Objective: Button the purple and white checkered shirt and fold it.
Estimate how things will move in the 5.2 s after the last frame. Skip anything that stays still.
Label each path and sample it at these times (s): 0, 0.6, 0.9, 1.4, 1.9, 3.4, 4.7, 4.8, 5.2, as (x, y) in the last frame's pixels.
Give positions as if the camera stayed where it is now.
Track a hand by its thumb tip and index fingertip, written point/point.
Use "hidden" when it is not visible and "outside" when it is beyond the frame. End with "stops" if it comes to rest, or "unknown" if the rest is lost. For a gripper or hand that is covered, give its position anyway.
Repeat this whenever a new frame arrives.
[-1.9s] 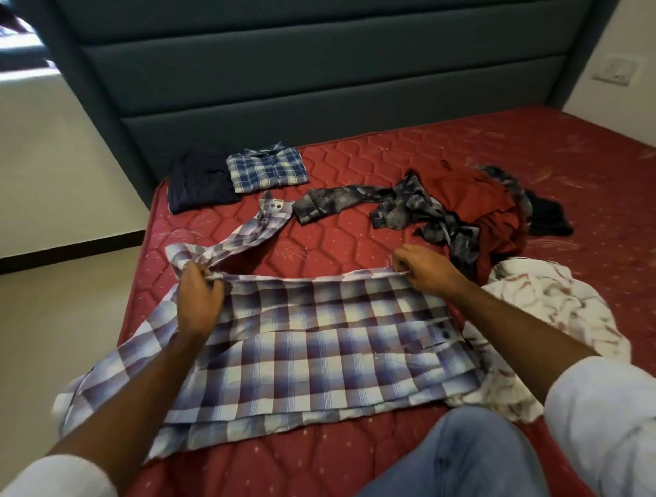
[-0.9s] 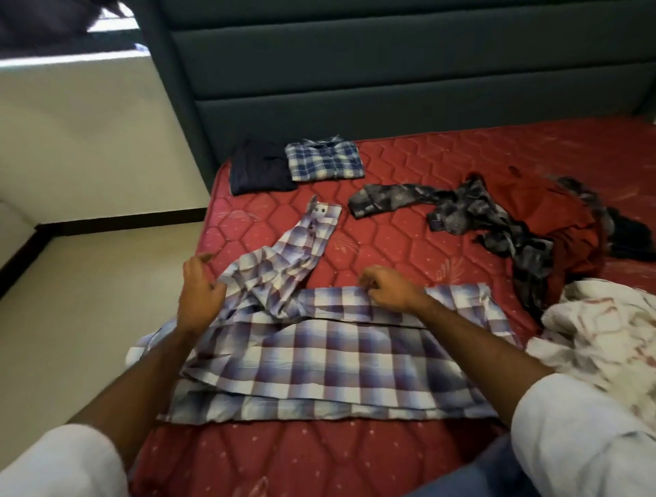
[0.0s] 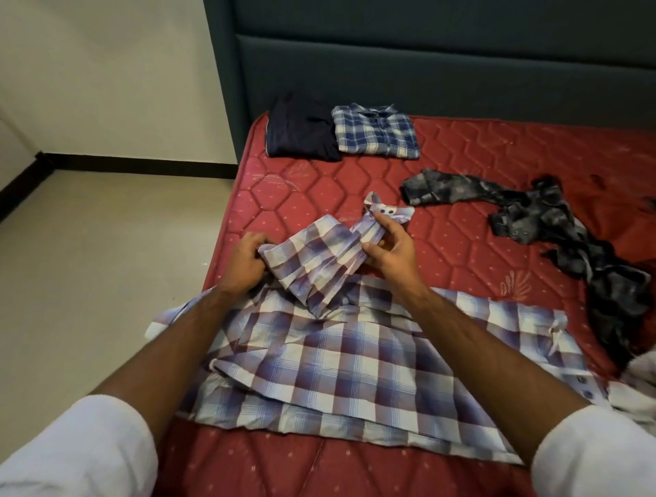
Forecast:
purple and white checkered shirt: (354, 359) (355, 350) (360, 365) (361, 365) (356, 356) (371, 357) (380, 359) (382, 362) (378, 356)
left hand: (264, 259)/(274, 252) (279, 271)/(272, 244) (268, 250)/(270, 244) (256, 243)/(255, 246) (283, 244)/(282, 241) (308, 334)/(309, 310) (336, 318)/(322, 315) (333, 303)/(319, 310) (312, 287)/(297, 292)
right hand: (360, 251)/(371, 219) (373, 227)/(390, 222) (311, 306)/(326, 270) (320, 303)/(317, 272) (390, 271)/(380, 263) (474, 378)/(468, 363) (547, 304)/(545, 318) (562, 317)/(562, 337) (533, 323)/(540, 332)

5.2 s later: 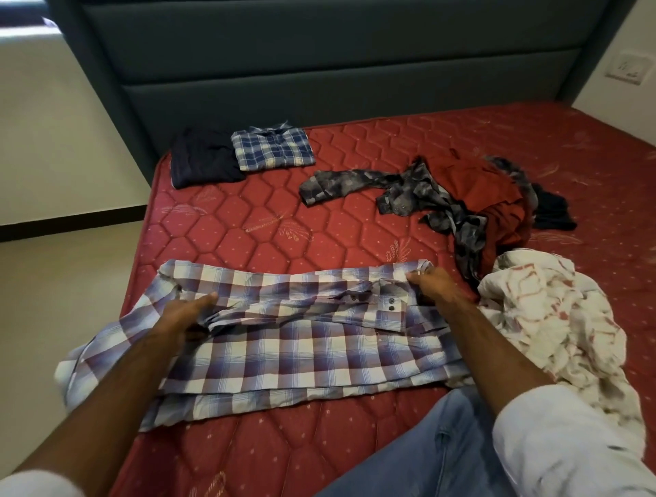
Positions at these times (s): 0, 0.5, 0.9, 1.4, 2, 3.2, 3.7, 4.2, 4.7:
purple and white checkered shirt: (287, 338) (285, 338) (279, 340) (278, 340) (277, 341) (249, 354) (277, 334) (275, 335) (277, 347)
left hand: (217, 294)/(207, 302) (204, 287)/(204, 294) (195, 275)/(173, 276) (189, 268)/(167, 262) (263, 311)/(260, 287) (126, 387)/(116, 390) (132, 370)/(145, 360) (145, 364)/(165, 342) (271, 328)/(274, 311)
right hand: (408, 278)/(412, 283) (416, 280)/(421, 283) (422, 274)/(420, 266) (407, 255)/(418, 250) (368, 291)/(377, 293) (244, 332)/(252, 298) (210, 316)/(215, 300) (200, 332)/(201, 310) (390, 283)/(408, 275)

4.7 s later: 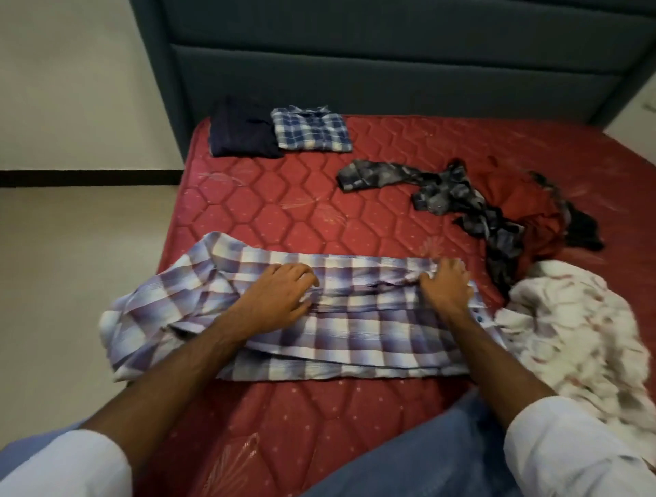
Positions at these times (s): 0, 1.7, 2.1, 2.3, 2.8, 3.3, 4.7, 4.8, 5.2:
purple and white checkered shirt: (313, 323) (308, 314) (288, 317) (279, 318) (258, 321) (268, 319) (286, 322) (306, 323) (305, 312)
left hand: (315, 302)/(316, 288) (427, 261)/(419, 262) unknown
right hand: (428, 276)/(444, 271) (424, 267)/(411, 244) unknown

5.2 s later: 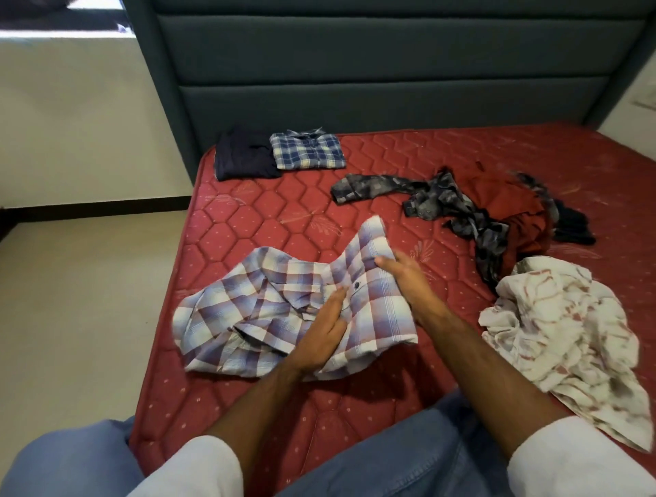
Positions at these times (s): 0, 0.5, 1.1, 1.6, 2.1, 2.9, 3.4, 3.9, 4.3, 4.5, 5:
purple and white checkered shirt: (297, 313) (307, 313) (284, 313) (294, 315) (292, 299) (295, 326) (289, 336) (297, 330) stops
left hand: (352, 315)/(356, 286) (295, 294)/(303, 289) (242, 325)/(249, 324) (280, 351)/(275, 308) (296, 337)/(273, 291) (194, 312)/(227, 322) (225, 326)/(224, 332) (246, 306)/(232, 310) (247, 322)/(248, 316) (247, 318)/(254, 309) (239, 309)/(247, 304)
right hand: (378, 262)/(374, 256) (304, 248)/(305, 245) (294, 283)/(303, 263) (316, 300)/(343, 294) (311, 290)/(312, 263) (317, 379)/(297, 361) (256, 312)/(246, 289) (237, 294)/(255, 285) (232, 314)/(240, 310) (222, 315)/(235, 312) (235, 311)/(252, 299)

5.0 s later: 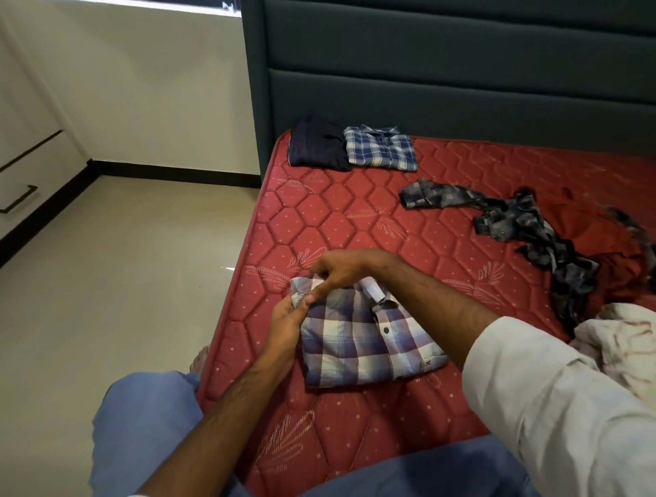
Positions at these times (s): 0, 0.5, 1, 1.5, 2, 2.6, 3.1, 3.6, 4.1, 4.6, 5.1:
purple and white checkered shirt: (361, 328) (364, 330) (357, 329) (362, 327) (366, 329) (366, 329) (371, 327) (370, 326) (371, 325) (400, 224) (395, 136)
left hand: (310, 297)/(317, 292) (329, 317)/(323, 303) (316, 318)/(309, 335) (328, 325)/(338, 301) (328, 341)/(331, 303) (334, 339)/(331, 307) (364, 323)/(345, 287) (350, 326)/(322, 296) (335, 309)/(323, 308) (358, 198)/(366, 205) (368, 117)/(369, 123)
right hand: (309, 297)/(325, 289) (320, 299)/(336, 296) (307, 296)/(316, 288) (387, 269)/(392, 256) (338, 275)/(339, 259) (331, 265)/(343, 261) (409, 292)/(416, 296) (406, 293)/(417, 293) (405, 308)/(404, 290) (440, 215)/(441, 210) (426, 121)/(427, 122)

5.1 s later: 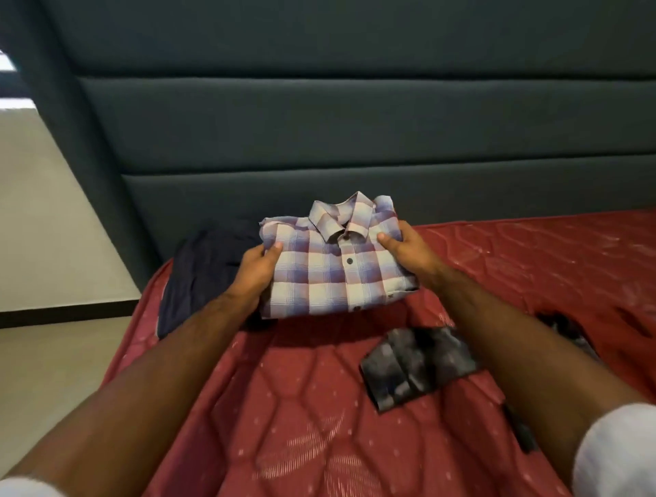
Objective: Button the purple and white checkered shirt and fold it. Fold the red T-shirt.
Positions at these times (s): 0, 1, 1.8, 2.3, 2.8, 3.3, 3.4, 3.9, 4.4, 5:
purple and white checkered shirt: (334, 260) (315, 268) stops
red T-shirt: (623, 343) (623, 343) (623, 343) (621, 376) (643, 414) outside (653, 400) (415, 436) outside outside
left hand: (282, 243)/(287, 247) (348, 405)/(334, 368) outside outside outside unknown
right hand: (379, 235)/(380, 232) (451, 405)/(457, 368) outside outside outside unknown

